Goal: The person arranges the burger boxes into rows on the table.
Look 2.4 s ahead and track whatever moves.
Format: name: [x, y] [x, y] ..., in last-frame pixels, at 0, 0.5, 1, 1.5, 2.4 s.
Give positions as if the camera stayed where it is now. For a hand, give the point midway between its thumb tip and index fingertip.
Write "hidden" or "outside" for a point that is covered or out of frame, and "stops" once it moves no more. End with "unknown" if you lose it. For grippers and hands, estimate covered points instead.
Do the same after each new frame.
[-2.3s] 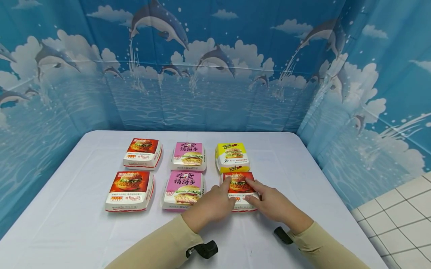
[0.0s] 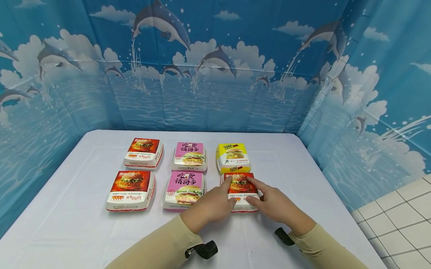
left hand: [241, 189] [241, 189] [241, 189] [240, 189] [225, 195]
right hand: [252, 189] [252, 189] [253, 189] [254, 188] [258, 182]

